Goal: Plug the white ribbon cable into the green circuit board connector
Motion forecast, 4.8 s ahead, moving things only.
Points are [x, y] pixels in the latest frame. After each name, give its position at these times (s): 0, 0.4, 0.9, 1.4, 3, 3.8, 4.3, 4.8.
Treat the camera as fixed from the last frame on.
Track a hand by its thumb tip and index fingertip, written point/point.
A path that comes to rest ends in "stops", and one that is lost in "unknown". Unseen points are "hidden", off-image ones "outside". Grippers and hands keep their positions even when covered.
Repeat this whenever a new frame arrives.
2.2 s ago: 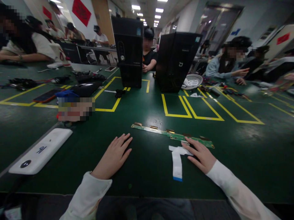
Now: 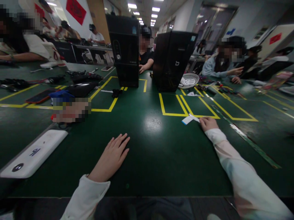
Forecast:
white ribbon cable: [190, 119] [149, 136] [136, 156] [137, 155] [138, 156] [139, 155] [139, 155] [140, 153]
long green circuit board: [238, 131] [238, 131] [238, 131] [238, 131] [213, 130] [151, 122] [137, 126] [136, 127]
left hand: [128, 149]/[130, 138] [127, 149]/[129, 138] [130, 145]/[133, 136] [139, 128]/[141, 129] [150, 151]/[152, 145] [151, 152]/[153, 145] [151, 151]/[153, 145] [153, 153]/[155, 143]
right hand: [199, 120]/[198, 119] [159, 135]/[157, 127] [148, 155]/[144, 142] [152, 153]/[146, 139] [231, 139]/[235, 137] [172, 135]/[171, 125] [159, 139]/[158, 129] [158, 142]/[155, 132]

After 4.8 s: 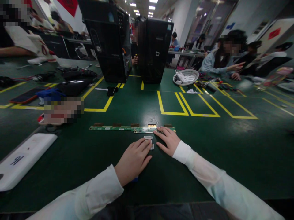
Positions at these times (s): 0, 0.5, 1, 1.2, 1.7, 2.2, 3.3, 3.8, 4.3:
white ribbon cable: [138, 156] [139, 154] [139, 154] [139, 154] [137, 153] [137, 153] [175, 152] [208, 148] hidden
long green circuit board: [133, 129] [133, 130] [132, 130] [132, 130] [133, 129] [132, 128] [171, 131] [216, 138] hidden
left hand: [151, 156]/[154, 145] [153, 156]/[154, 142] [153, 154]/[154, 141] [153, 153]/[154, 141] [141, 139]/[145, 134] [130, 140]/[132, 137] [130, 139]/[133, 139] stops
right hand: [157, 143]/[154, 132] [157, 144]/[154, 134] [158, 144]/[154, 134] [158, 145]/[153, 134] [158, 145]/[154, 134] [159, 144]/[154, 134] [190, 154]/[183, 143] [222, 164]/[220, 151] unknown

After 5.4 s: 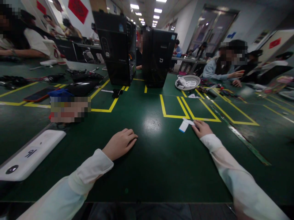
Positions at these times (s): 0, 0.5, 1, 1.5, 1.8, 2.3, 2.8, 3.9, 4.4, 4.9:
white ribbon cable: [187, 123] [140, 153] [136, 163] [136, 163] [136, 163] [136, 163] [136, 163] [136, 163] [136, 165] [140, 153]
long green circuit board: [233, 130] [233, 130] [233, 130] [232, 129] [220, 126] [212, 129] [196, 125] [146, 124] [136, 130] [136, 130]
left hand: [136, 139]/[138, 137] [134, 138]/[136, 137] [134, 138]/[136, 136] [134, 138]/[136, 136] [133, 138]/[136, 136] [134, 139]/[136, 137] [135, 139]/[137, 136] [136, 140]/[138, 140] [146, 156]/[153, 150] [154, 162]/[154, 143]
right hand: [193, 126]/[192, 122] [153, 151]/[149, 141] [169, 135]/[168, 124] [228, 129]/[236, 134] [219, 130]/[223, 131] [239, 138]/[248, 138] [224, 132]/[224, 128] [172, 133]/[173, 125] [160, 146]/[158, 134] [159, 146]/[156, 135]

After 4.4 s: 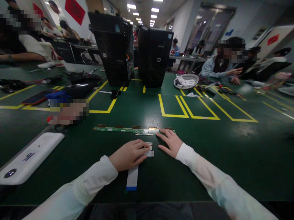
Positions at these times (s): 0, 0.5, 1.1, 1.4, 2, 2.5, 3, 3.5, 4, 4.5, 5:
white ribbon cable: [135, 165] [139, 154] [139, 153] [140, 153] [140, 152] [139, 151] [141, 152] [186, 158] [228, 156] [226, 144] [225, 134]
long green circuit board: [134, 130] [134, 131] [134, 130] [134, 131] [135, 130] [135, 131] [135, 132] [178, 136] [229, 140] [233, 135] [237, 130]
left hand: [145, 157]/[152, 150] [153, 162]/[153, 143] [155, 161]/[152, 142] [155, 160]/[153, 141] [152, 153]/[153, 140] [132, 140]/[135, 137] [132, 140]/[136, 138] [132, 143]/[136, 140] stops
right hand: [159, 145]/[156, 134] [158, 145]/[155, 134] [159, 145]/[155, 134] [159, 145]/[155, 134] [159, 145]/[155, 135] [160, 143]/[155, 135] [151, 152]/[147, 139] [198, 157]/[190, 147] [243, 164]/[234, 155] unknown

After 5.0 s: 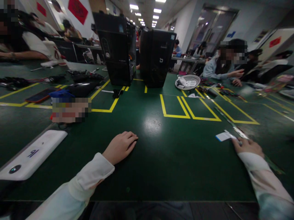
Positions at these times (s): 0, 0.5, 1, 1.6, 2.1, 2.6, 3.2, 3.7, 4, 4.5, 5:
white ribbon cable: [226, 136] [194, 128] [141, 148] [135, 161] [135, 161] [135, 161] [135, 161] [135, 161] [135, 161] [134, 165] [134, 164]
long green circuit board: [239, 131] [239, 131] [239, 131] [239, 131] [239, 131] [235, 133] [230, 135] [220, 134] [201, 128] [149, 125] [141, 124]
left hand: [135, 142]/[139, 139] [136, 140]/[139, 138] [135, 139]/[138, 138] [134, 140]/[137, 138] [134, 140]/[137, 138] [135, 142]/[138, 139] [135, 143]/[139, 139] [136, 143]/[139, 138] [145, 149]/[149, 143] [150, 156]/[154, 149] [148, 157]/[153, 147]
right hand: [232, 137]/[239, 139] [201, 129]/[202, 125] [152, 150]/[150, 138] [174, 130]/[174, 120] [230, 131]/[240, 136] unknown

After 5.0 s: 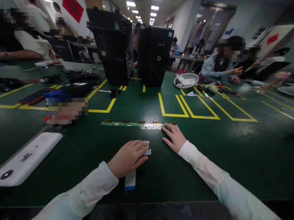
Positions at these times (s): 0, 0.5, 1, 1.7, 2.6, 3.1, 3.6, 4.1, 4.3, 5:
white ribbon cable: [133, 166] [138, 159] [141, 155] [141, 155] [139, 153] [171, 161] [227, 157] [229, 136] [229, 133] [195, 131]
long green circuit board: [139, 125] [134, 130] [133, 131] [133, 132] [135, 133] [165, 137] [235, 146] [241, 132] stops
left hand: [147, 157]/[151, 148] [151, 160]/[154, 146] [155, 159]/[154, 143] [155, 156]/[154, 141] [132, 143]/[132, 137] [120, 158]/[120, 148] [122, 158]/[122, 146] stops
right hand: [163, 138]/[162, 128] [158, 144]/[156, 132] [157, 146]/[155, 134] [158, 147]/[155, 134] [150, 154]/[146, 140] [185, 159]/[178, 148] [246, 171]/[236, 162] [239, 144]/[241, 142] [237, 141]/[241, 141] [205, 134]/[202, 129]

